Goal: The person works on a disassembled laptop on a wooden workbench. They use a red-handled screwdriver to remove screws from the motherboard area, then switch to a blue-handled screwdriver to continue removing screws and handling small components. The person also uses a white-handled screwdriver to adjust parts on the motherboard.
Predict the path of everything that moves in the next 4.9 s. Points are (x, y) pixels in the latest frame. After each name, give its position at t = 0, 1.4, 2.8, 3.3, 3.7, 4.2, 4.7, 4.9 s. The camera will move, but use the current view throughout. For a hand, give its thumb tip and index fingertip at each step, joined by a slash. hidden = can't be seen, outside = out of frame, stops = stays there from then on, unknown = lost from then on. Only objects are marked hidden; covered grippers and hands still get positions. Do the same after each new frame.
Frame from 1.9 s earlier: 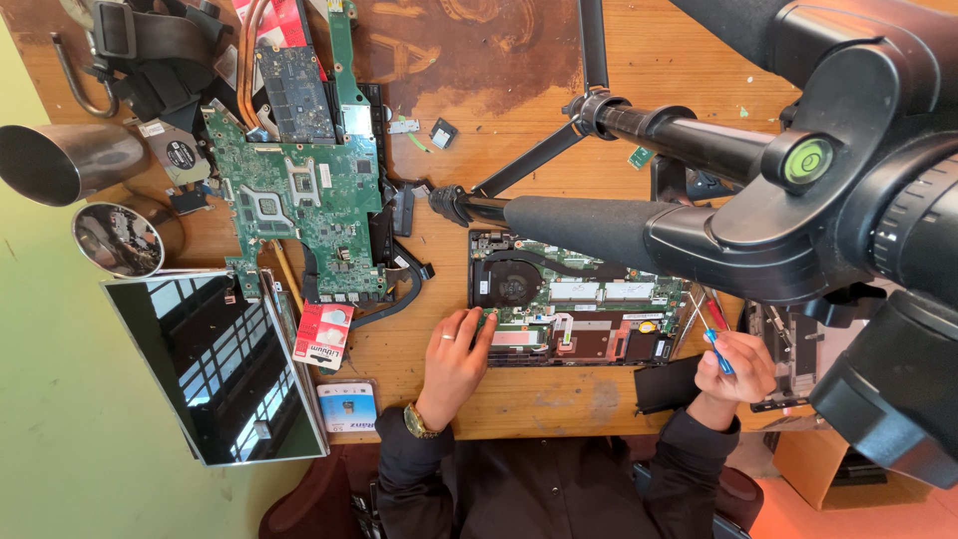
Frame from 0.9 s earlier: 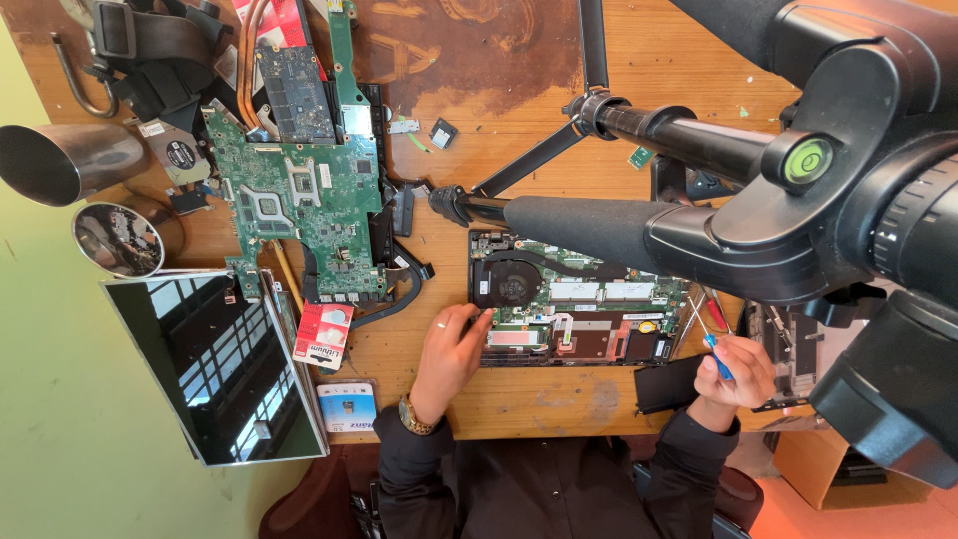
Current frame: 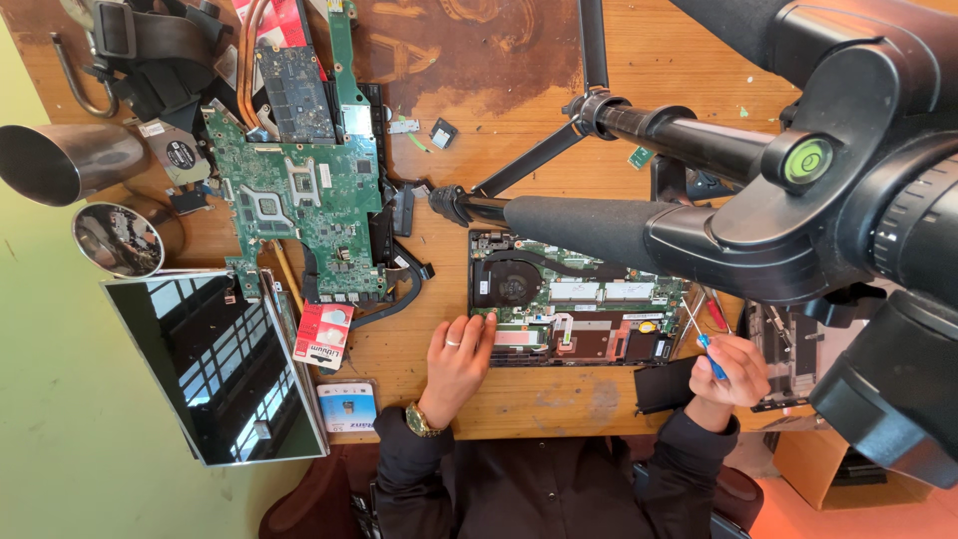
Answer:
small blue-handled screwdriver: (705, 344) (658, 391) (651, 421) stops
left hand: (481, 336)/(489, 313) (566, 387)/(557, 370) (561, 404)/(569, 390) (553, 427)/(559, 414) (555, 425)/(558, 414) (552, 417)/(554, 405) (538, 415)/(546, 393) (539, 418)/(545, 402)
right hand: (705, 353)/(713, 342) (674, 407)/(669, 390) (668, 426)/(667, 418) stops

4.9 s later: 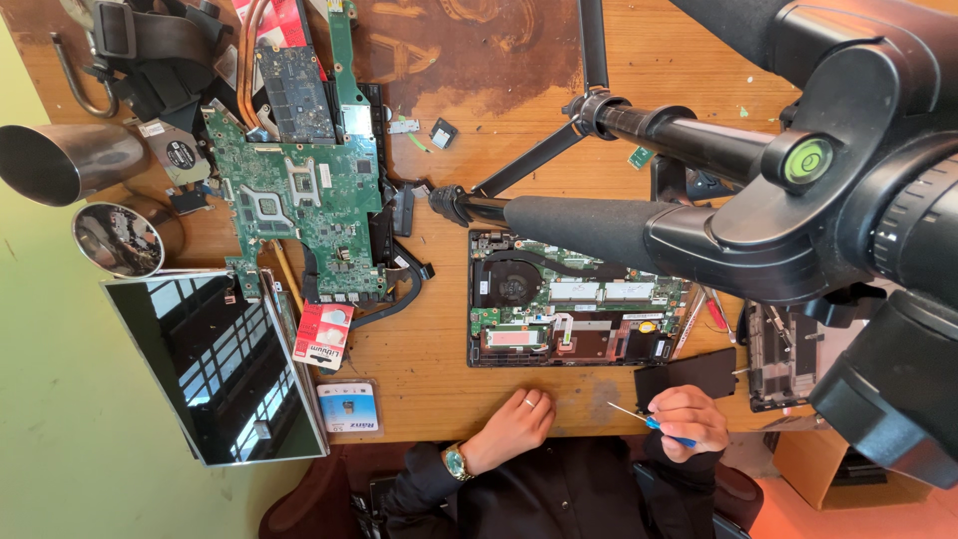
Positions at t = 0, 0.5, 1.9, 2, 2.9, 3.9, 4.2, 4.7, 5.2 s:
small blue-handled screwdriver: (653, 424) (650, 424) (650, 448) (698, 405) (686, 330) stops
small red-handled screwdriver: (713, 307) (713, 307) (713, 307) (713, 307) (672, 397) (621, 441) (627, 455) (632, 439) (646, 426)
left hand: (539, 419)/(545, 402) (540, 421)/(547, 403) (571, 413)/(574, 417) (564, 407)/(566, 411) (561, 404)/(564, 408) (570, 418)/(572, 419) (577, 424)/(579, 425) (559, 425)/(578, 428) (531, 417)/(533, 411)
right hand: (666, 432)/(664, 420) (662, 428)/(663, 420) (667, 455)/(666, 448) (708, 422)/(710, 409) (688, 400)/(690, 397) (625, 451)/(634, 432) (611, 459)/(617, 443) (627, 450)/(620, 436) (642, 437)/(631, 426)

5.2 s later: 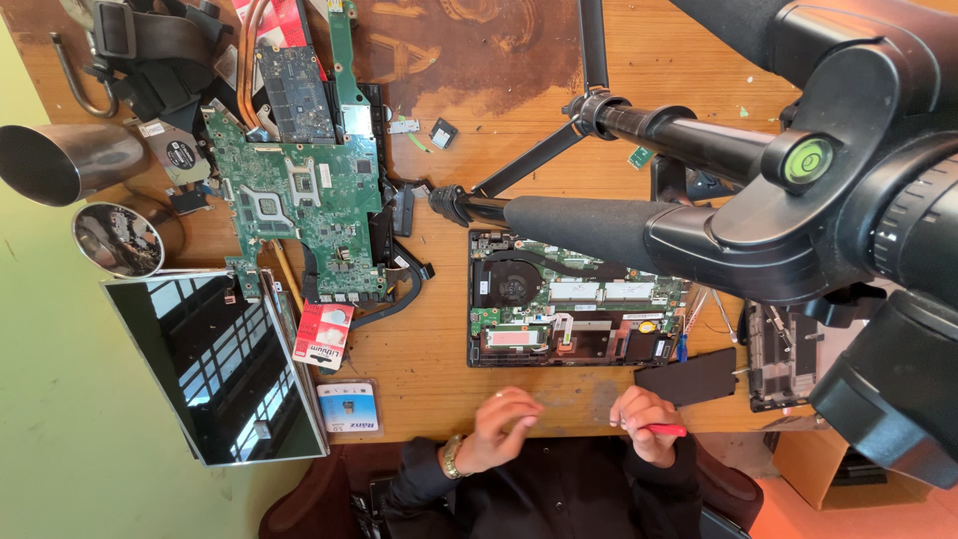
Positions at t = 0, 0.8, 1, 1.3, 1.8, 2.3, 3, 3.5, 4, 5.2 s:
small red-handled screwdriver: (645, 427) (629, 411) (631, 416) (665, 409) (707, 327) stops
long screwdriver with white and red striped handle: hidden hidden hidden hidden hidden hidden (788, 375) (813, 371) (692, 494) (653, 471)
left hand: (530, 417)/(532, 412) (403, 430)/(395, 425) (418, 425)/(414, 413) (412, 418)/(413, 410) (416, 414)/(413, 413) (461, 406)/(459, 403) (747, 409)/(747, 398) (787, 400)/(786, 390) (619, 504)/(622, 495) (544, 422)/(548, 421)
right hand: (642, 437)/(630, 426) (611, 412)/(620, 406) (612, 415)/(618, 408) (649, 400)/(657, 394) (710, 358)/(724, 348) (749, 380)/(760, 388) (842, 435)/(850, 433) (835, 423)/(840, 426) (747, 381)/(764, 387) (623, 463)/(634, 454)

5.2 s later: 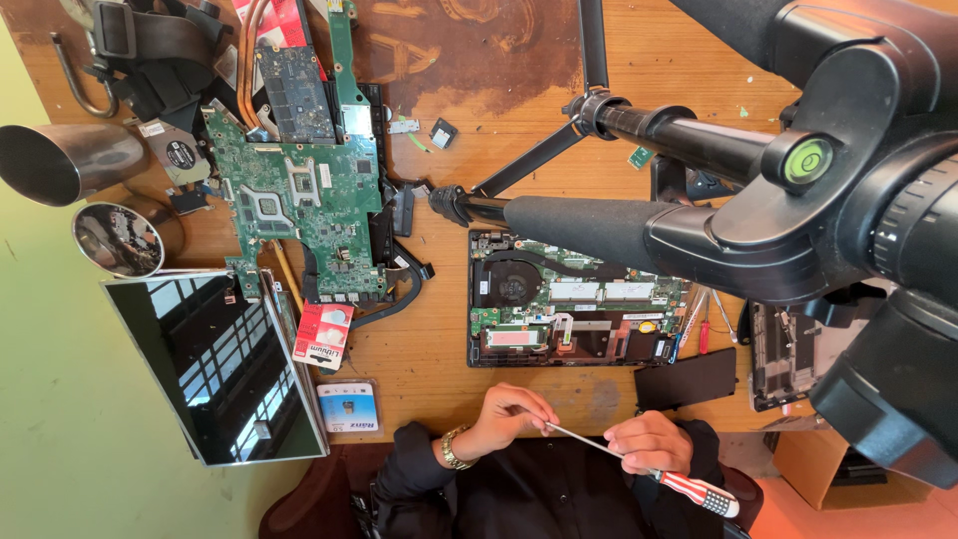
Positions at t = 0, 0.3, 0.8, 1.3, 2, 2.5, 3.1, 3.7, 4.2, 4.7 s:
long screwdriver with white and red striped handle: (650, 470) (645, 467) (636, 456) (631, 462) (630, 449) (653, 451) (549, 389) (531, 375) (510, 373) (511, 369)
left hand: (542, 421)/(546, 420) (542, 415)/(539, 412) (532, 410)/(533, 406) (524, 406)/(527, 408) (524, 405)/(529, 402) (499, 368)/(494, 354) (513, 353)/(499, 329) (510, 353)/(499, 329) (502, 355)/(497, 330) (494, 338)/(486, 331)
right hand: (620, 462)/(631, 453) (613, 461)/(622, 447) (604, 452)/(612, 439) (604, 454)/(612, 444) (600, 447)/(607, 435) (622, 446)/(626, 431) (521, 376)/(535, 364) (507, 359)/(518, 346) (500, 352)/(499, 341) (496, 346)/(494, 342)

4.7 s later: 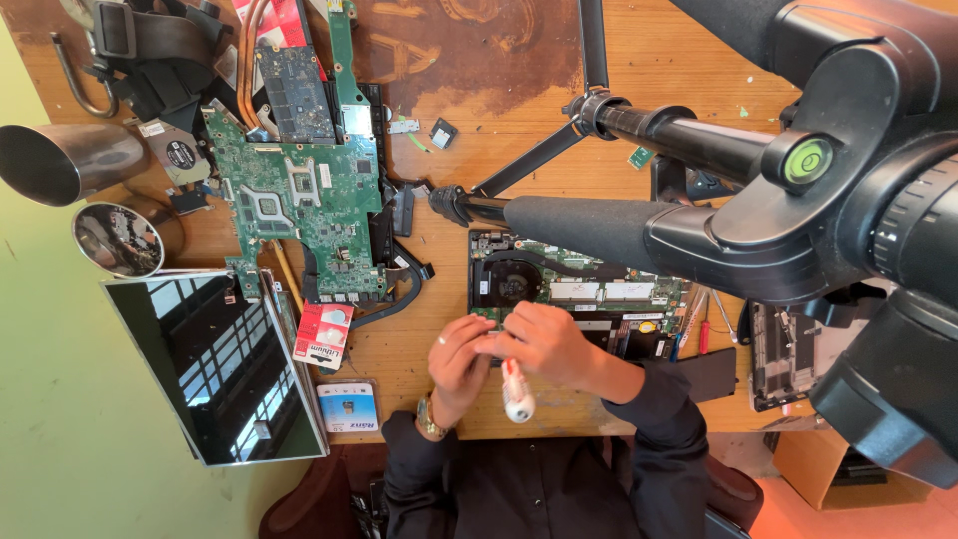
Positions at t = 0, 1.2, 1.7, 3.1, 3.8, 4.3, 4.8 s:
long screwdriver with white and red striped handle: (512, 370) (505, 371) (506, 371) (513, 364) (537, 382) (525, 370) (629, 496)
left hand: (494, 338)/(487, 331) (506, 338)/(505, 320) (487, 319)/(467, 326) (489, 318)/(470, 329) (485, 319)/(466, 331) (484, 319)/(463, 330) (512, 347)/(480, 320)
right hand: (497, 347)/(494, 342) (510, 351)/(494, 351) (508, 352)/(497, 353) (501, 345)/(503, 342) (514, 358)/(516, 353) (511, 350)/(508, 345) (586, 452)/(603, 444)

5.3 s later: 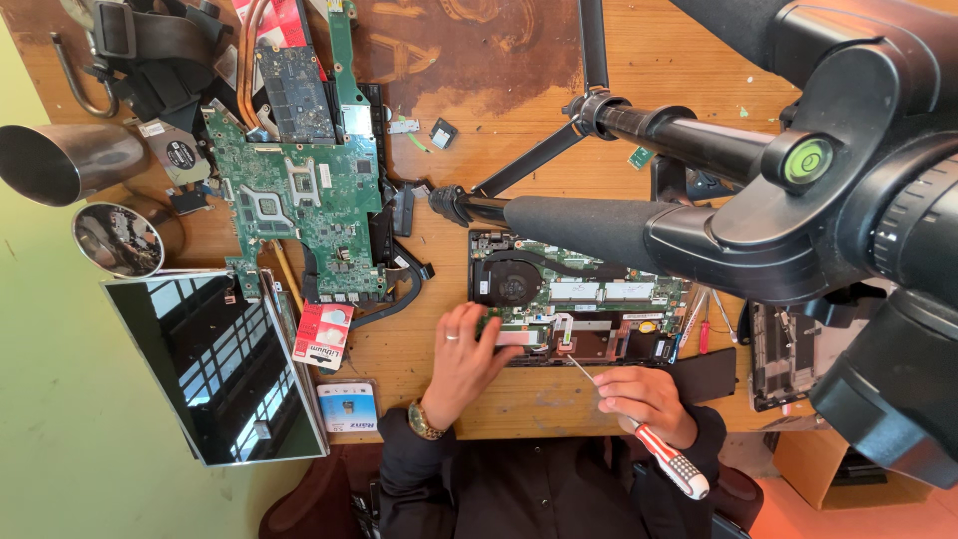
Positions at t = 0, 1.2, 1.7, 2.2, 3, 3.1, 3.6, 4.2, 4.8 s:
long screwdriver with white and red striped handle: (639, 428) (557, 419) (536, 401) (551, 395) (549, 393) (549, 392) (539, 398) (540, 397) (574, 407)
left hand: (520, 348)/(495, 318) (505, 360)/(508, 350) (508, 366)/(510, 350) (510, 367)/(504, 364) (509, 367)/(504, 364) (510, 368)/(505, 363) (513, 373)/(514, 359) stops
right hand: (599, 404)/(610, 399) (555, 411)/(545, 400) (537, 396)/(527, 375) (541, 394)/(545, 378) (549, 395)/(542, 372) (550, 394)/(543, 372) (537, 395)/(530, 374) (539, 390)/(530, 370) (564, 408)/(546, 387)

